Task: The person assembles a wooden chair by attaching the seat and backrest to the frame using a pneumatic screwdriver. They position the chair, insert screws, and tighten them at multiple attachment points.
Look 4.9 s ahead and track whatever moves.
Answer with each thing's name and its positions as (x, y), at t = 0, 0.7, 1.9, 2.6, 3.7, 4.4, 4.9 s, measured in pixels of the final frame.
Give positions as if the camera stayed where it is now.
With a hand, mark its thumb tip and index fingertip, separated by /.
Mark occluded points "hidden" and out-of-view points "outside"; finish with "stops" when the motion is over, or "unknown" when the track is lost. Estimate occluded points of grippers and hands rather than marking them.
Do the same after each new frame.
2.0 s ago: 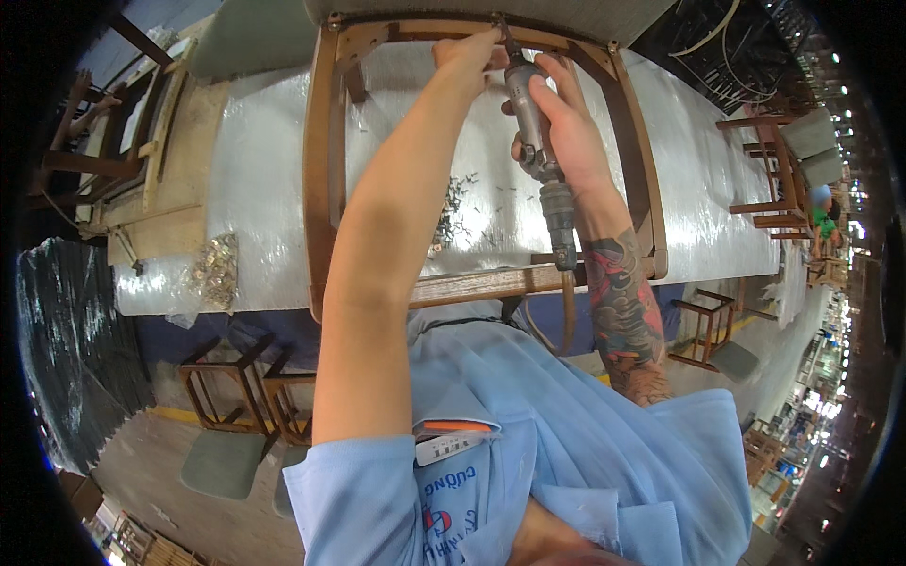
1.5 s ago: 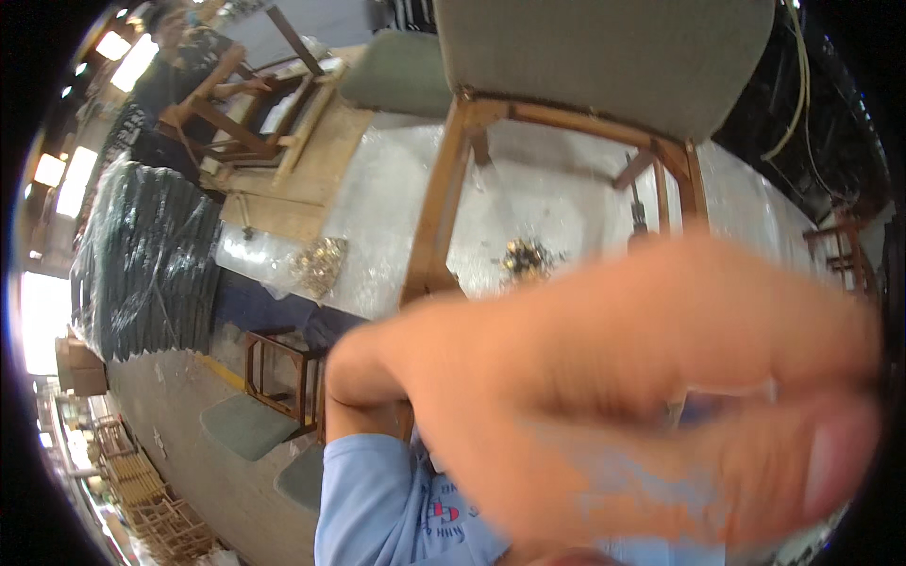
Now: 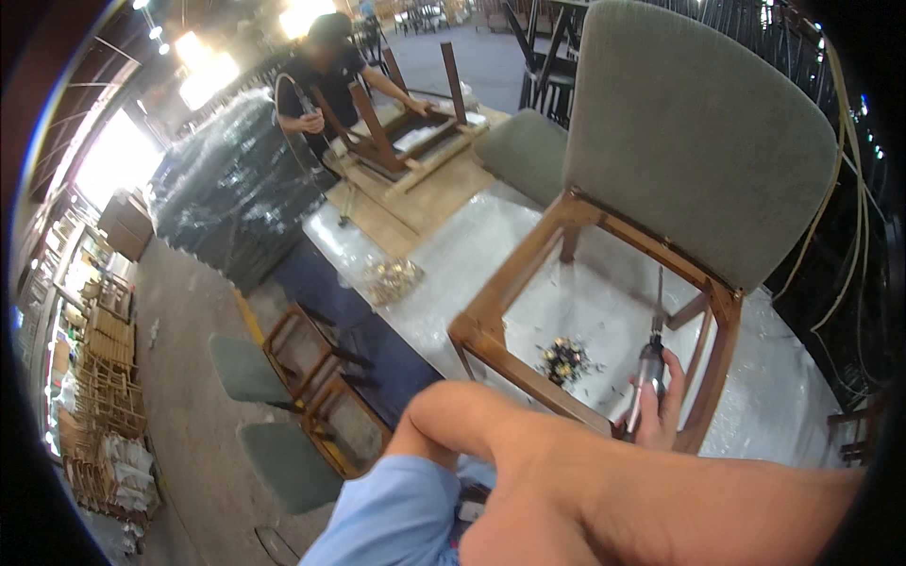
pneumatic screwdriver: (650, 379) (647, 386) (645, 391) (643, 390) (661, 443) (716, 489) (715, 431)
left hand: outside outside outside outside (648, 408)/(692, 397) (680, 480)/(704, 457) (545, 455)/(568, 449)
right hand: (649, 385)/(665, 352) (651, 385)/(667, 353) (647, 387)/(665, 353) (644, 389)/(666, 357) (675, 437)/(665, 387) (682, 521)/(757, 445) (696, 432)/(726, 401)

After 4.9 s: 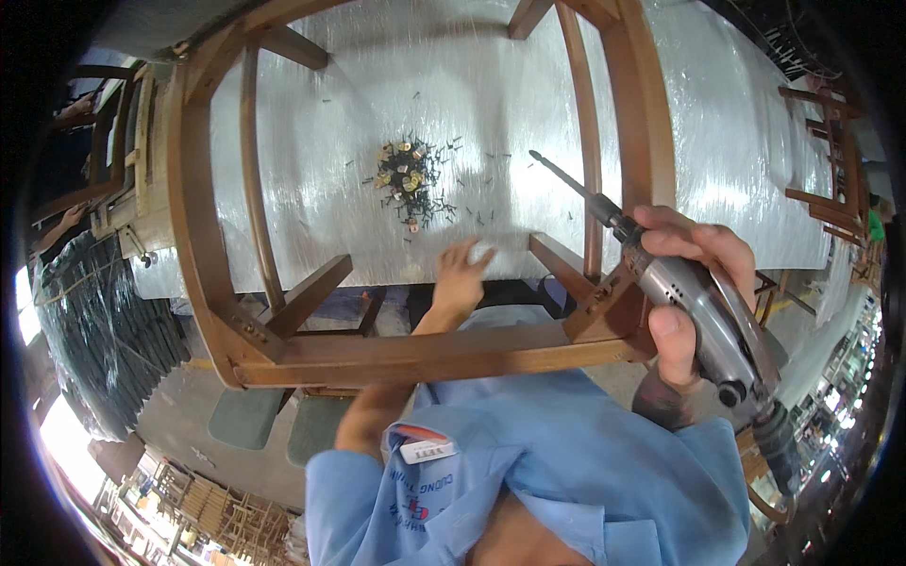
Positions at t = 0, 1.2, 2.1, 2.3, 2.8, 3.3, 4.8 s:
pneumatic screwdriver: (694, 314) (661, 311) (646, 316) (645, 315) (743, 309) (692, 305) (697, 286)
small black screw: hidden hidden hidden hidden hidden (437, 116) (463, 80)
left hand: (473, 277)/(491, 253) (462, 208)/(467, 198) (406, 179)/(414, 184) (418, 167)/(429, 165) (453, 129)/(452, 128) (422, 121)/(437, 113) (448, 83)/(475, 74)
right hand: (655, 322)/(700, 221) (608, 318)/(649, 239) (583, 312)/(612, 228) (582, 312)/(606, 225) (681, 308)/(758, 238) (608, 303)/(646, 224) (621, 272)/(662, 199)

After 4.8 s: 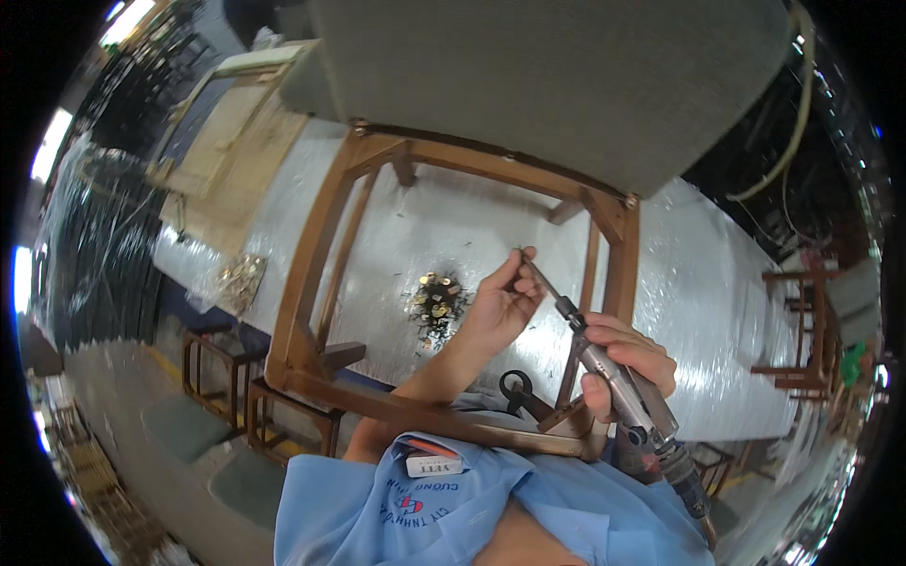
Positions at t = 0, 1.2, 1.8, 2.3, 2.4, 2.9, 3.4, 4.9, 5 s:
pneumatic screwdriver: (626, 391) (613, 390) (707, 351) (711, 322) (711, 321) (733, 274) (735, 170) (575, 304) (575, 315)
small black screw: (520, 252) (510, 231) (620, 208) (619, 204) (618, 203) (615, 200) (614, 197) hidden hidden
left hand: (510, 250)/(528, 250) (500, 236)/(525, 233) (452, 306)/(457, 304) (443, 290)/(444, 289) (446, 288)/(446, 289) (450, 292)/(447, 299) (438, 295)/(438, 303) (426, 236)/(439, 230) (421, 244)/(435, 237)
right hand: (585, 381)/(613, 345) (573, 382)/(608, 339) (684, 330)/(722, 298) (685, 293)/(714, 268) (683, 290)/(713, 266) (695, 239)/(715, 211) (685, 155)/(715, 141) (527, 304)/(527, 247) (518, 318)/(513, 261)

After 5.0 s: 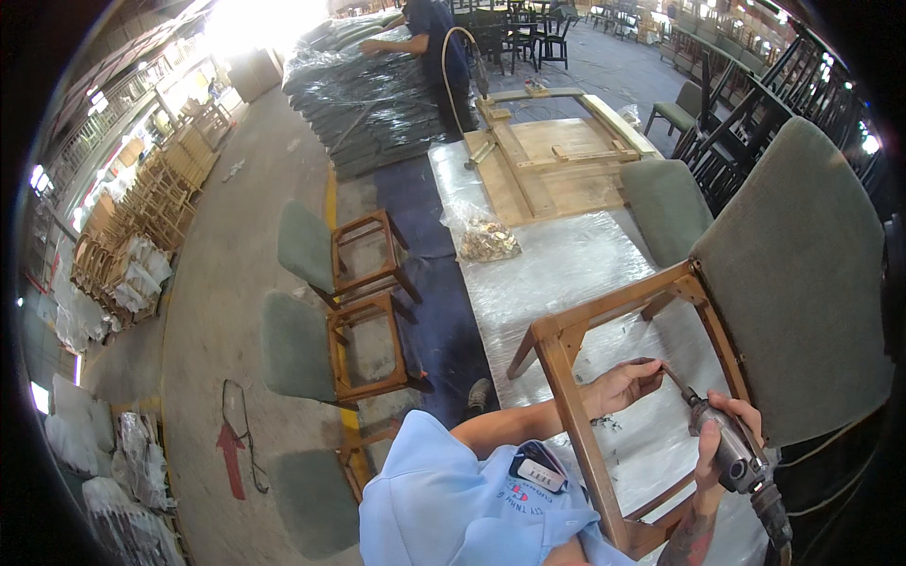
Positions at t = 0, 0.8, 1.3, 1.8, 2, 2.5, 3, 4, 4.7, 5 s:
pneumatic screwdriver: (731, 447) (722, 434) (758, 336) (749, 322) (760, 303) (772, 240) (766, 244) (665, 397) (654, 394) (654, 393)
small black screw: (661, 365) (651, 344) (698, 256) (693, 254) (693, 252) hidden hidden hidden hidden hidden
left hand: (655, 361)/(662, 365) (632, 341)/(639, 346) (601, 354)/(606, 357) (598, 346)/(604, 349) (600, 355)/(606, 356) (607, 366)/(610, 370) (576, 358)/(588, 357) (423, 275)/(431, 289) (454, 286)/(459, 296) (454, 286)/(460, 300)
right hand: (708, 429)/(730, 400) (697, 414)/(721, 387) (733, 306)/(752, 288) (726, 295)/(742, 279) (730, 278)/(745, 261) (734, 235)/(742, 230) (741, 240)/(748, 224) (630, 392)/(637, 370) (645, 389)/(640, 389) (645, 392)/(639, 384)

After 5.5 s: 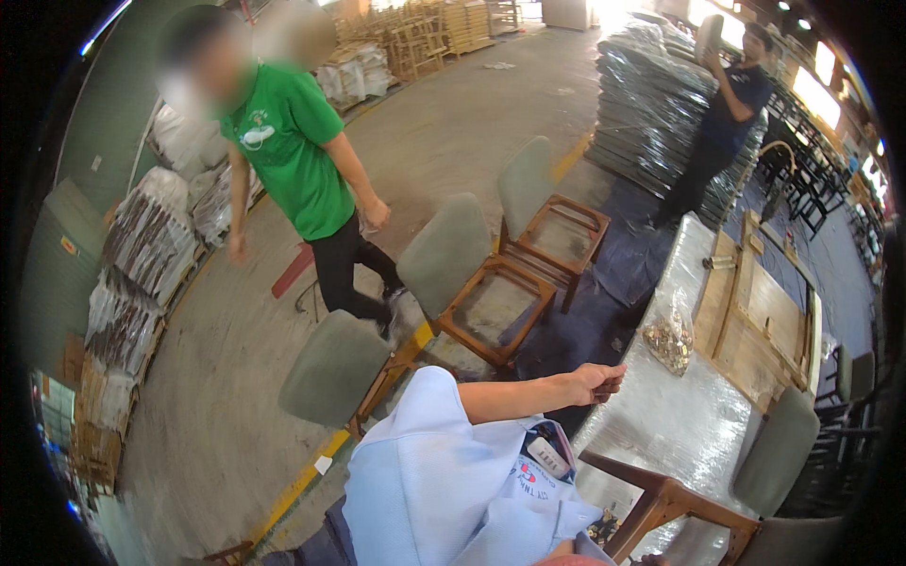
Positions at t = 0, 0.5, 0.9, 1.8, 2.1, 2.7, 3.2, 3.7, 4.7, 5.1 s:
left hand: (625, 367)/(617, 377) (629, 384)/(628, 387) (724, 393)/(720, 403) outside outside outside stops
right hand: (637, 563)/(648, 555) outside/(651, 559) outside outside outside outside outside outside stops

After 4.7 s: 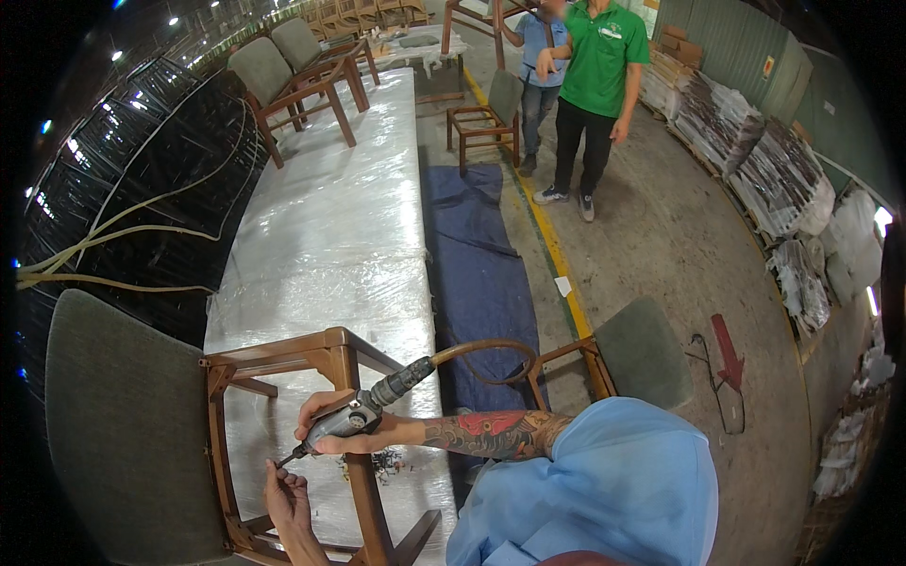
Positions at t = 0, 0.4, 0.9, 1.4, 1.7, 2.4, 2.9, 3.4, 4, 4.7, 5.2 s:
pneumatic screwdriver: (348, 419) (346, 416) (345, 410) (346, 411) (347, 422) (351, 432) (351, 435) (351, 436) (323, 377) (179, 394) (169, 416)
small black screw: (275, 466) (275, 465) (271, 468) (274, 463) (278, 458) (281, 454) (282, 454) (282, 454) (248, 463) (207, 471) (209, 463)
left hand: (263, 461)/(273, 464) (262, 460)/(273, 467) (257, 459)/(271, 469) (262, 459)/(270, 464) (268, 459)/(274, 460) (275, 458)/(281, 452) (274, 458)/(281, 452) (274, 458)/(281, 454) (259, 459)/(276, 445) (329, 465)/(325, 462) (330, 471)/(331, 471)
right hand: (321, 451)/(303, 429) (320, 448)/(303, 426) (315, 441)/(302, 419) (315, 441)/(301, 418) (317, 449)/(302, 425) (323, 455)/(307, 432) (324, 456)/(307, 436) (326, 457)/(307, 437) (302, 393)/(286, 371) (178, 427)/(166, 402) (157, 450)/(152, 434)

